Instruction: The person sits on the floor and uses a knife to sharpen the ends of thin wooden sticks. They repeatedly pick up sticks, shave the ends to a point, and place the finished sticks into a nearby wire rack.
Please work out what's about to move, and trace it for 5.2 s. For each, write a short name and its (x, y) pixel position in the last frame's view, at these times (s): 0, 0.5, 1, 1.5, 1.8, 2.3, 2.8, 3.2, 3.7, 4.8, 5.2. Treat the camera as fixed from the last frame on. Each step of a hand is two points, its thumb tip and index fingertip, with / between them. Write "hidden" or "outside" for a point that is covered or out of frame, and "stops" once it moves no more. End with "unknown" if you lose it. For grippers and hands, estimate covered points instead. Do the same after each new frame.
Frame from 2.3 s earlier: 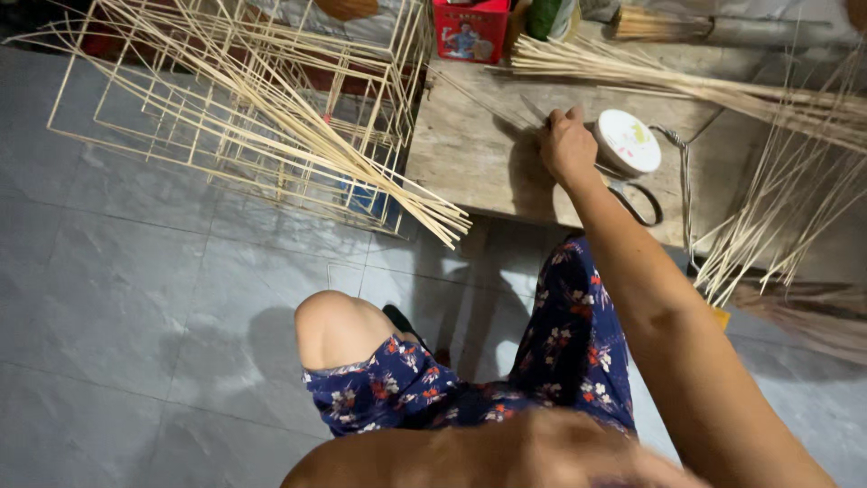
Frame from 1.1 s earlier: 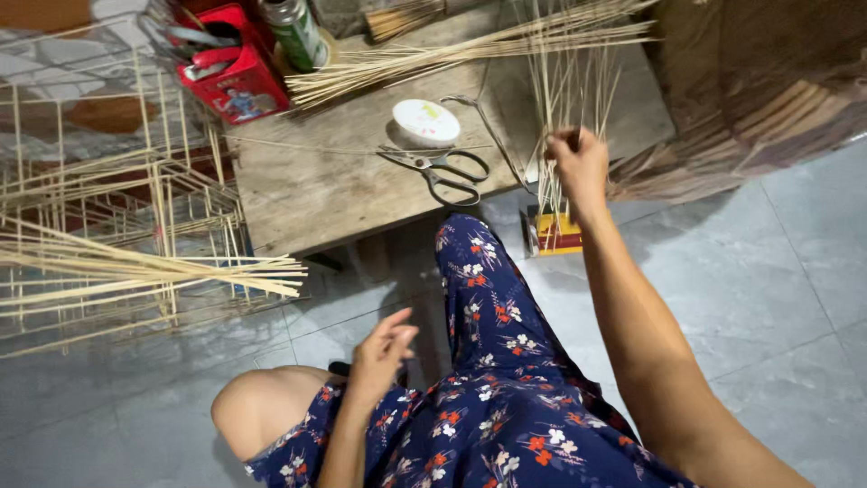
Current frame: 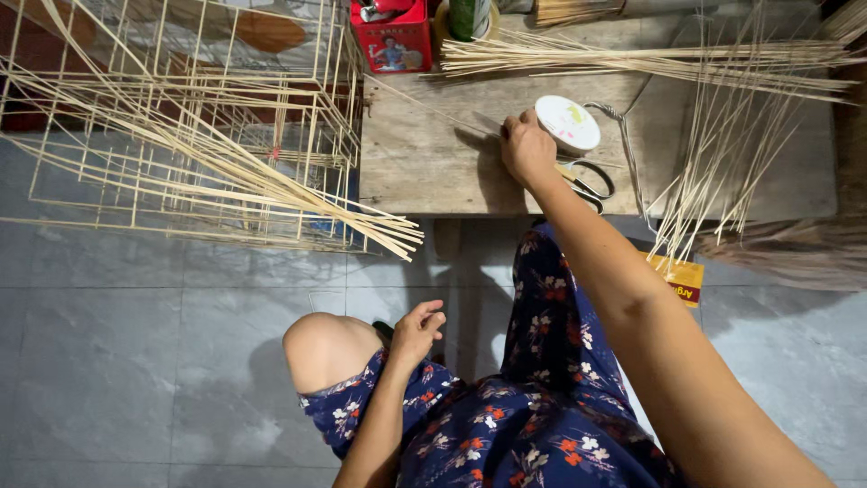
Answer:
knife with wooden handle: (493, 126) (507, 102) (550, 223) (657, 198) (678, 196) (533, 280) (480, 310) (466, 325) (487, 300) (490, 283) (501, 265)
thin bamboo stick: (467, 126) (481, 102) (508, 197) (518, 271) (512, 274) (474, 248) (500, 248) (508, 228) (509, 236) (491, 253) (490, 257)
left hand: (443, 315)/(440, 301) (443, 310)/(441, 295) (506, 329)/(514, 308) (428, 391)/(443, 381) (421, 391)/(433, 379) (457, 359)/(472, 340) (449, 373)/(464, 352) (446, 366)/(458, 350) (425, 402)/(440, 385) (420, 384)/(436, 371) (414, 388)/(430, 377)
right hand: (502, 136)/(508, 130) (509, 125)/(516, 123) (519, 230)/(517, 231) (618, 192)/(617, 192) (641, 193)/(631, 193) (546, 291)/(519, 274) (488, 330)/(470, 299) (476, 341)/(463, 318) (496, 318)/(484, 296) (496, 305)/(482, 280) (507, 285)/(498, 265)

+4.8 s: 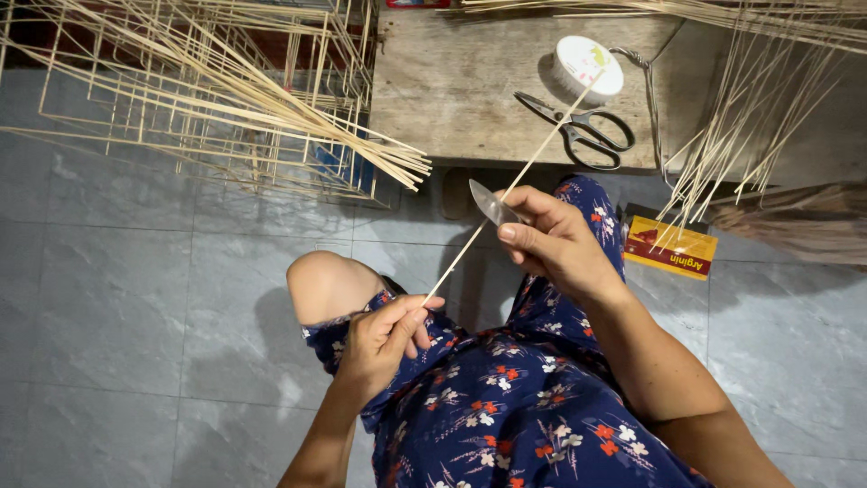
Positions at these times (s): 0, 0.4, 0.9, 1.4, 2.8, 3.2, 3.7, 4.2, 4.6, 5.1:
knife with wooden handle: (499, 210) (510, 192) (520, 184) (536, 177) (623, 156) (482, 256) (510, 196) (523, 91) (514, 88) (514, 88)
thin bamboo stick: (501, 201) (498, 205) (502, 206) (505, 211) (455, 247) (468, 177) (478, 177) (473, 199) (461, 188) (471, 196)
large bundle of thin bamboo sticks: (732, 129) (732, 129) (732, 129) (732, 129) (732, 129) (732, 129) (732, 129) (732, 129) (732, 129) (764, 78)
left hand: (422, 310)/(438, 301) (416, 314)/(432, 306) (419, 317)/(435, 306) (420, 317)/(436, 309) (400, 321)/(417, 313) (429, 274)/(446, 264) (438, 267)/(454, 260) (450, 262)/(463, 253) (440, 254)/(454, 246) (448, 255)/(462, 249)
right hand: (503, 231)/(491, 207) (516, 212)/(508, 192) (526, 203)/(515, 185) (539, 191)/(534, 174) (617, 146)/(613, 129) (493, 275)/(485, 203) (514, 216)/(509, 177) (510, 112)/(529, 77) (584, 81)/(606, 57) (705, 103)/(763, 108)

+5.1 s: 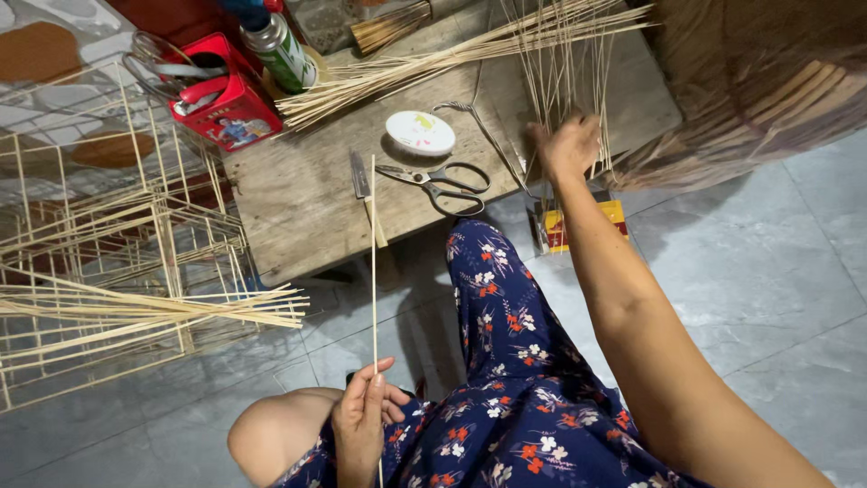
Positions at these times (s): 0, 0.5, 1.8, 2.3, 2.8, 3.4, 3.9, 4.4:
thin bamboo stick: (374, 312) (374, 317) (346, 307) (355, 296) hidden hidden hidden hidden
large bundle of thin bamboo sticks: (558, 102) (555, 98) (565, 39) (491, 92) (352, 210) (352, 252) (352, 246) (351, 253)
small bunch of thin bamboo sticks: (603, 95) (603, 95) (603, 95) (603, 95) (603, 95) (604, 86) (596, 83) (599, 112)
left hand: (377, 378)/(390, 362) (377, 381)/(390, 365) (362, 365)/(372, 348) (364, 330)/(376, 313) (385, 262)/(395, 246) (386, 289)/(394, 278) (389, 294)/(401, 284) (388, 284)/(398, 274)
right hand: (532, 130)/(578, 114) (546, 111)/(560, 110) (549, 48)/(538, 46) (489, 126)/(480, 135) (409, 294)/(402, 273) (585, 141)/(596, 138) (581, 131)/(587, 128) (470, 228)/(466, 229)

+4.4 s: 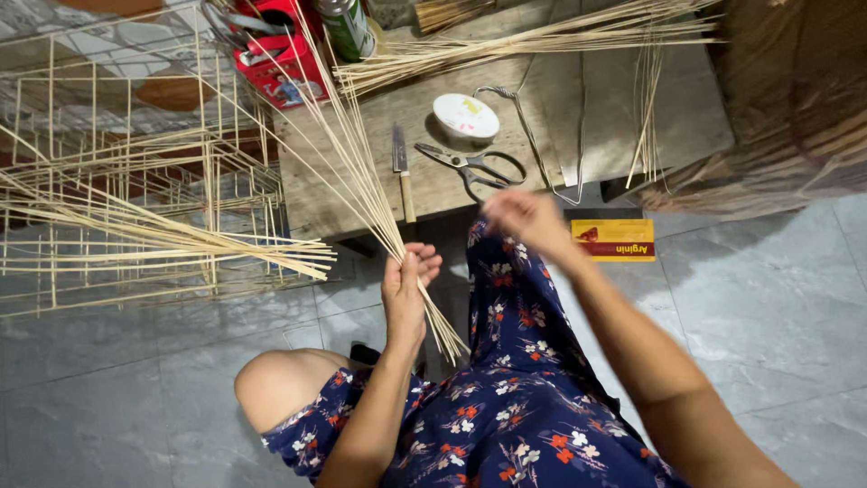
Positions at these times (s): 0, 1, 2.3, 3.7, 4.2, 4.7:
knife with wooden handle: (402, 172) (402, 172) (402, 172) (395, 177) (418, 226) (408, 238)
large bundle of thin bamboo sticks: (377, 217) (485, 155) (570, 85) (536, 141) stops
left hand: (407, 255)/(418, 247) (399, 252)/(387, 225) (384, 317)/(377, 301) (359, 333)/(362, 321) (134, 306)/(131, 295) (153, 228)/(154, 242)
right hand: (496, 213)/(493, 213) (481, 194)/(477, 190) (549, 142)/(559, 142) (412, 202)/(412, 190) (431, 251)/(426, 252) (428, 260)/(422, 259)

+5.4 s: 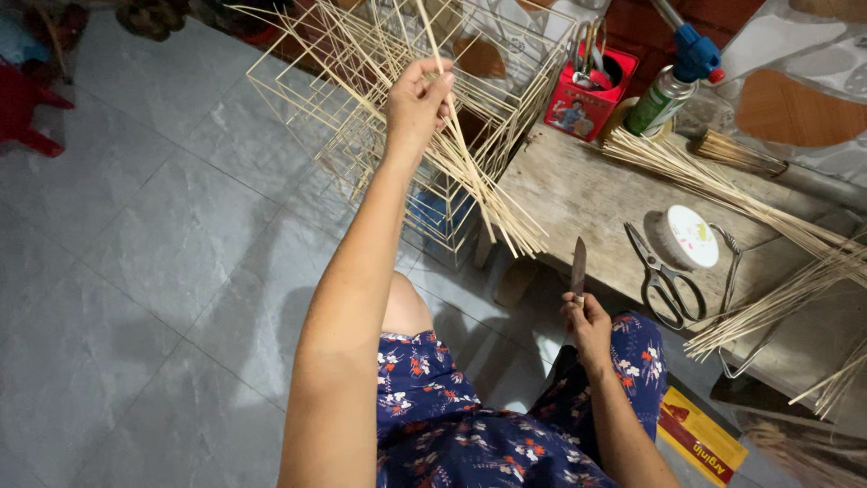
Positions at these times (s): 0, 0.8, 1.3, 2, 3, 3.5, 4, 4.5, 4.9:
knife with wooden handle: (578, 275) (667, 284) (641, 299) (619, 149) (652, 324) (696, 418) (697, 397) (752, 373) (730, 179)
long bamboo strip: (442, 70) (694, 129) (613, 180) (599, 121) (605, 215) (596, 214) (574, 245) (637, 213) (683, 109)
left hand: (451, 79)/(451, 70) (611, 95)/(629, 46) (572, 129)/(579, 108) (449, 87)/(432, 40) (572, 157)/(579, 142) (535, 100)/(542, 84) (528, 94)/(534, 75) (512, 200)/(523, 196) (478, 264)/(487, 256)
right hand: (570, 303)/(565, 298) (622, 295)/(613, 278) (608, 321)/(604, 308) (599, 178)/(600, 178) (627, 351)/(617, 355) (683, 431)/(675, 439) (684, 420)/(678, 422) (714, 386)/(702, 378) (690, 212)/(685, 206)

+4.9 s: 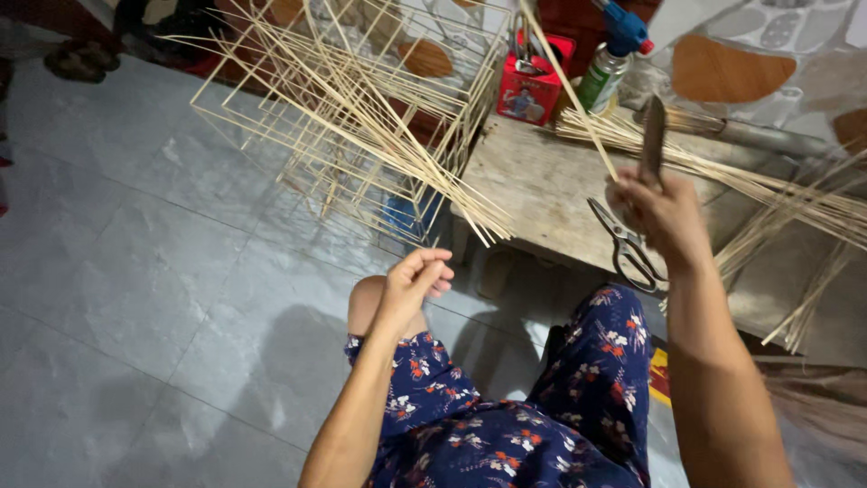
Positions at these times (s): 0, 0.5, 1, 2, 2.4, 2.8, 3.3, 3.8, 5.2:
knife with wooden handle: (652, 149) (545, 92) (516, 91) (452, 88) (494, 62) (603, 99) (522, 264) (578, 292) (562, 267)
long bamboo strip: (569, 89) (470, 62) (417, 53) stops
long bent bamboo strip: hidden hidden hidden (448, 136) (467, 91) (541, 68) (375, 235) (379, 240) (548, 255)
left hand: (438, 265)/(446, 256) (418, 277)/(425, 262) (424, 270)/(431, 256) (421, 268)/(429, 253) (422, 269)/(430, 255) (426, 268)/(432, 253) (411, 237)/(418, 222) (309, 218)/(317, 204) (525, 280)/(530, 254)
right hand: (622, 184)/(618, 180) (539, 127)/(541, 126) (476, 131)/(474, 123) (453, 126)/(451, 123) (484, 103)/(481, 101) (561, 154)/(559, 154) (519, 300)/(516, 296) (585, 322)/(584, 320) (569, 291)/(551, 281)

